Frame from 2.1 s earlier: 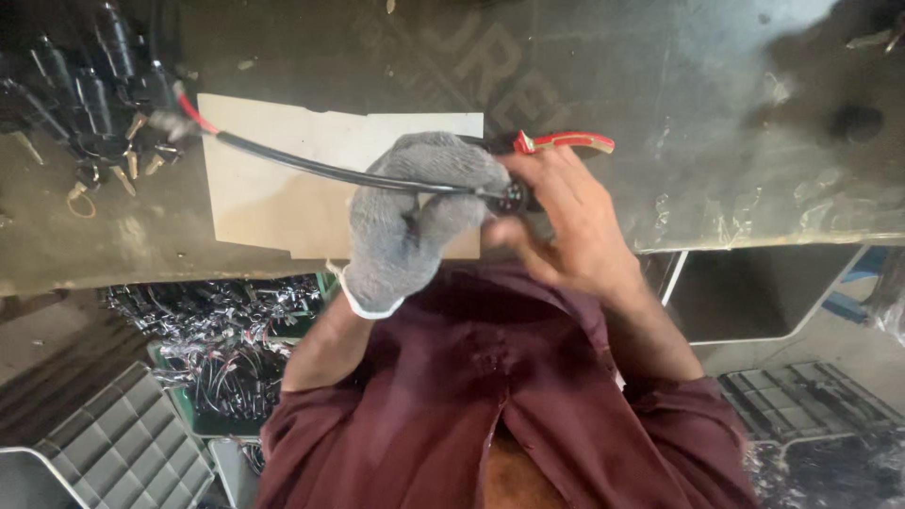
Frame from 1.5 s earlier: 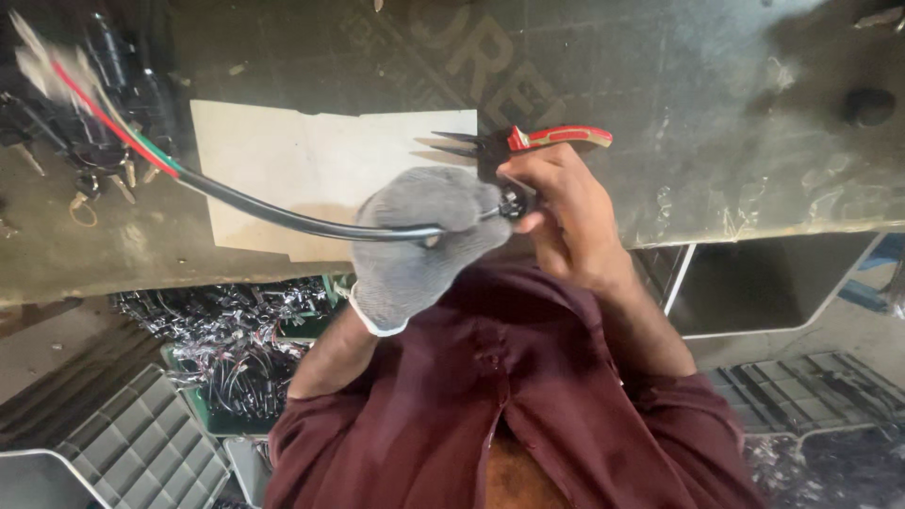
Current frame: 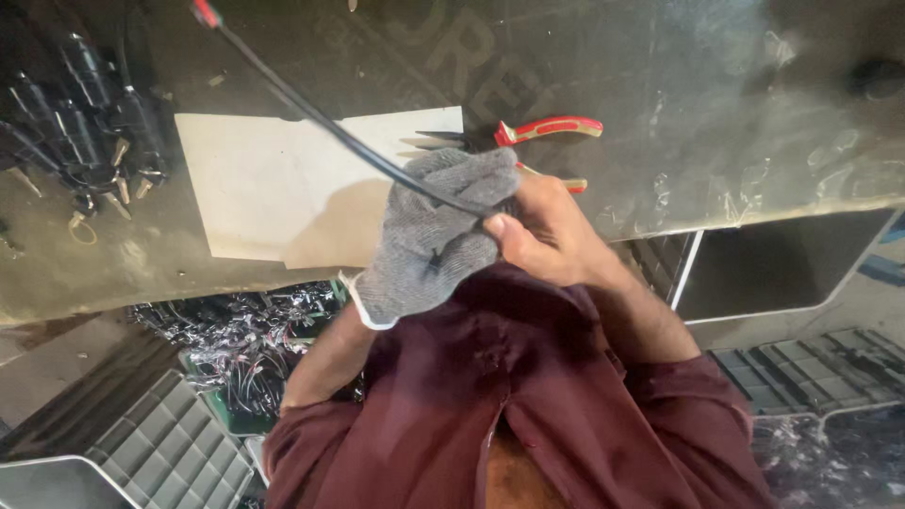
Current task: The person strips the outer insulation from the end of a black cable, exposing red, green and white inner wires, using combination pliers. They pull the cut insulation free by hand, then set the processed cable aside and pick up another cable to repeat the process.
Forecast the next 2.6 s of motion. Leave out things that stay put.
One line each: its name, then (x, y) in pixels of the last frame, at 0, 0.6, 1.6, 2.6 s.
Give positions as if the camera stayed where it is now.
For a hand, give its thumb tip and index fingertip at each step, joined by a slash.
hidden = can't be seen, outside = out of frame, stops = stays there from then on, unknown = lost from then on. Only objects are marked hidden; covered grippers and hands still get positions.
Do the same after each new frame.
red-handled pliers: (518, 143) (518, 143) (551, 211) (547, 208)
black cable with key switch: (382, 164) (480, 114) (570, 182) (554, 142)
left hand: (504, 246)/(509, 179) (495, 218)/(502, 154) (523, 268)/(508, 173) (464, 211)/(464, 177)
right hand: (502, 234)/(463, 205) (515, 220)/(530, 141) (522, 181)/(538, 161) (542, 203)/(553, 187)

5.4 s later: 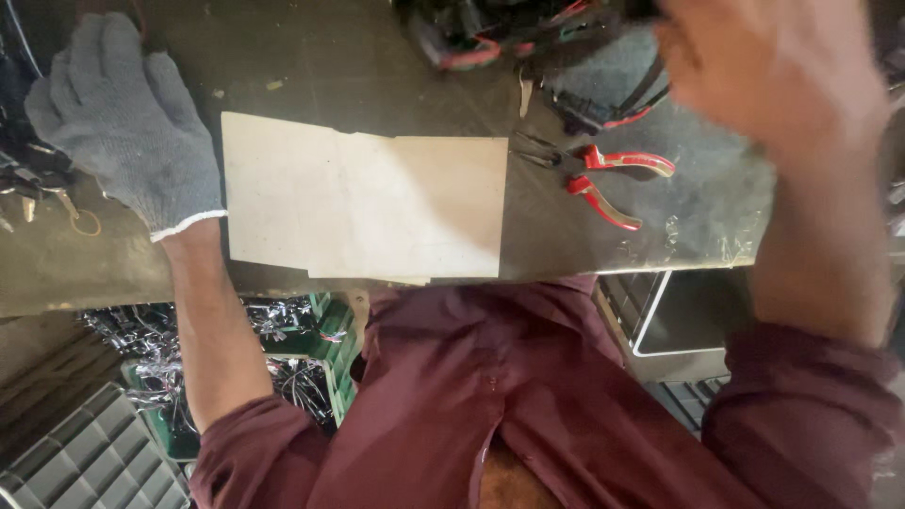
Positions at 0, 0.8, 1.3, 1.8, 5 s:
bunch of black key-switch cables: (594, 57) (628, 136) (620, 71) (600, 58) (549, 98)
left hand: (151, 90)/(128, 52) (150, 91)/(129, 54) (148, 94)/(136, 62) (144, 88)/(129, 52) (164, 76)/(102, 67)
right hand: (648, 35)/(669, 6) (713, 118)/(693, 97) (701, 76)/(699, 45) (692, 46)/outside unknown

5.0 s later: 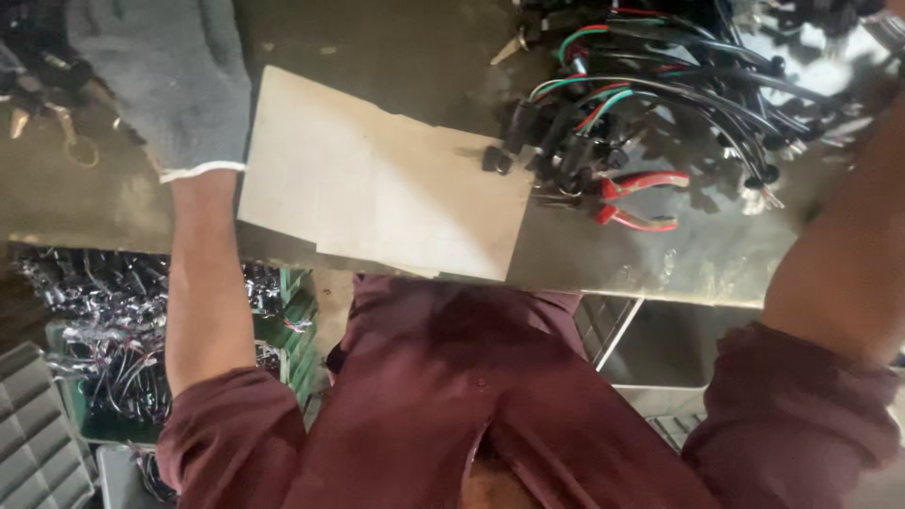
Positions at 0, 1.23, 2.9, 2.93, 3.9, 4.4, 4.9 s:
black cable with key switch: hidden hidden hidden hidden hidden (722, 209) (467, 279)
bunch of black key-switch cables: hidden (623, 46) hidden hidden (655, 77) stops

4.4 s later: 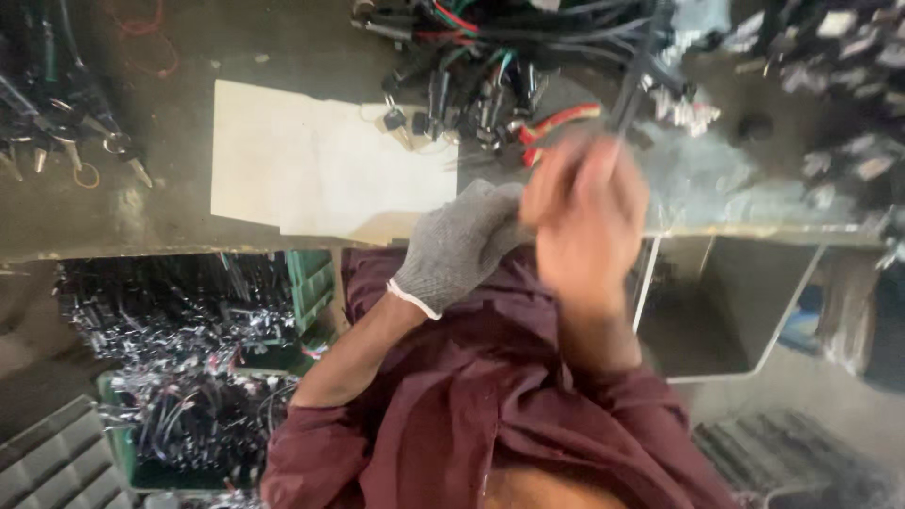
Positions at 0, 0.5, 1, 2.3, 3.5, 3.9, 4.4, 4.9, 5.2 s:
red-handled pliers: (540, 141) (540, 141) (540, 141) (540, 141) (540, 141) (540, 141) (540, 141) (624, 177) (518, 196)
black cable with key switch: (621, 120) (389, 218) (552, 246) (341, 159) (364, 151) (360, 206) (398, 96) (518, 129) (549, 145)
left hand: (519, 237)/(525, 207) (327, 201)/(385, 182) (504, 289)/(519, 277) (442, 170)/(438, 138) (472, 216)/(489, 161) (465, 225)/(471, 204) (431, 165)/(447, 143) (454, 201)/(483, 179) (453, 207)/(462, 167)
right hand: (582, 184)/(544, 186) (472, 249)/(477, 235) (527, 234)/(502, 193) (456, 207)/(465, 167) (483, 209)/(464, 193) (472, 261)/(439, 243) (477, 223)/(533, 146) (553, 189)/(557, 166) (479, 183)/(507, 159)

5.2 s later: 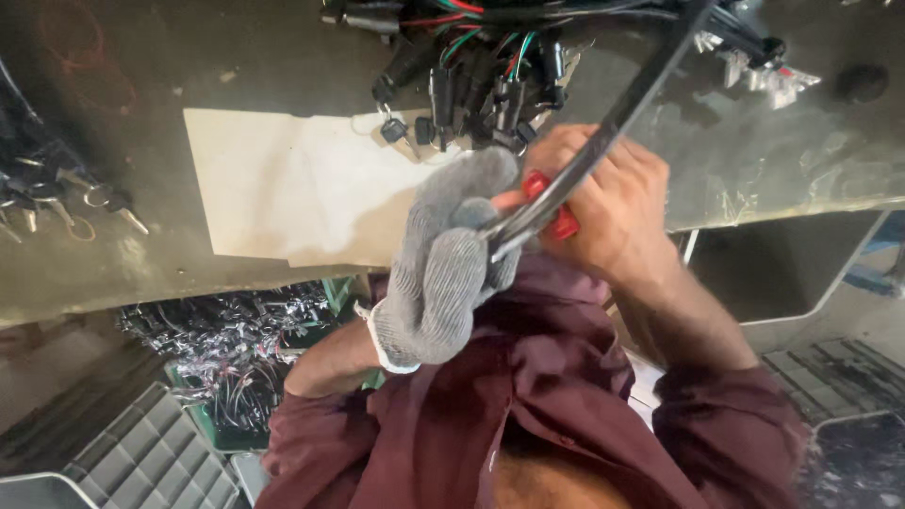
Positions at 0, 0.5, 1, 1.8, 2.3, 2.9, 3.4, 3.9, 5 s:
red-handled pliers: (549, 208) (535, 201) (540, 199) (571, 142) (587, 145) stops
black cable with key switch: (587, 158) (543, 122) (568, 104) hidden hidden hidden hidden hidden hidden
black cable with key switch: hidden hidden hidden hidden hidden outside (603, 115) (356, 221) (416, 144)
left hand: (474, 248)/(479, 189) (506, 240)/(474, 150) (482, 216)/(456, 155) (343, 200)/(296, 130) (406, 127)/(347, 43) (377, 146)/(269, 86) (519, 243)/(522, 207) (308, 233)/(387, 216) (465, 189)/(461, 153)
right hand: (501, 192)/(533, 165) (515, 204)/(521, 170) (526, 201)/(545, 179) (536, 164)/(574, 116) unknown

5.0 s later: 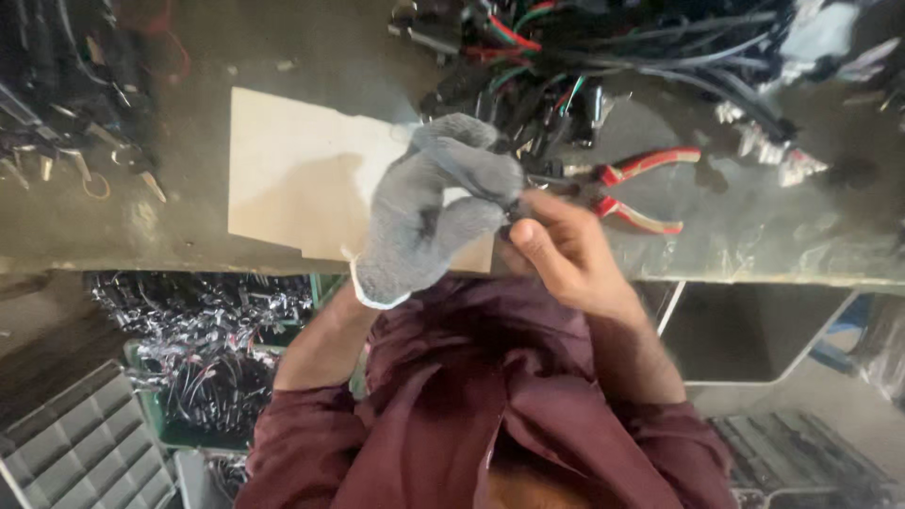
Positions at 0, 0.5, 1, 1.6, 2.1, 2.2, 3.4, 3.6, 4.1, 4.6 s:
red-handled pliers: (609, 189) (609, 189) (609, 189) (609, 189) (609, 189) (608, 191) (568, 226) (570, 227) (563, 234) (577, 241)
black cable with key switch: (452, 158) (383, 206) (446, 140) (379, 258) (470, 109) (503, 118) (585, 165) (581, 165) (590, 172) (641, 251)
left hand: (500, 207)/(502, 173) (525, 249)/(504, 208) (532, 243)/(524, 179) (514, 303)/(519, 288) (487, 203)/(509, 161) (484, 212)/(501, 184) (533, 265)/(524, 172) (525, 259)/(504, 184) (510, 246)/(511, 183) (535, 318)/(571, 232)
right hand: (520, 226)/(512, 187) (544, 230)/(536, 186) (532, 229)/(517, 210) (512, 291)/(464, 237) (512, 268)/(589, 182) (573, 238)/(626, 174) (548, 227)/(554, 193) (535, 225)/(568, 207) (541, 243)/(563, 217) (512, 234)/(550, 213)

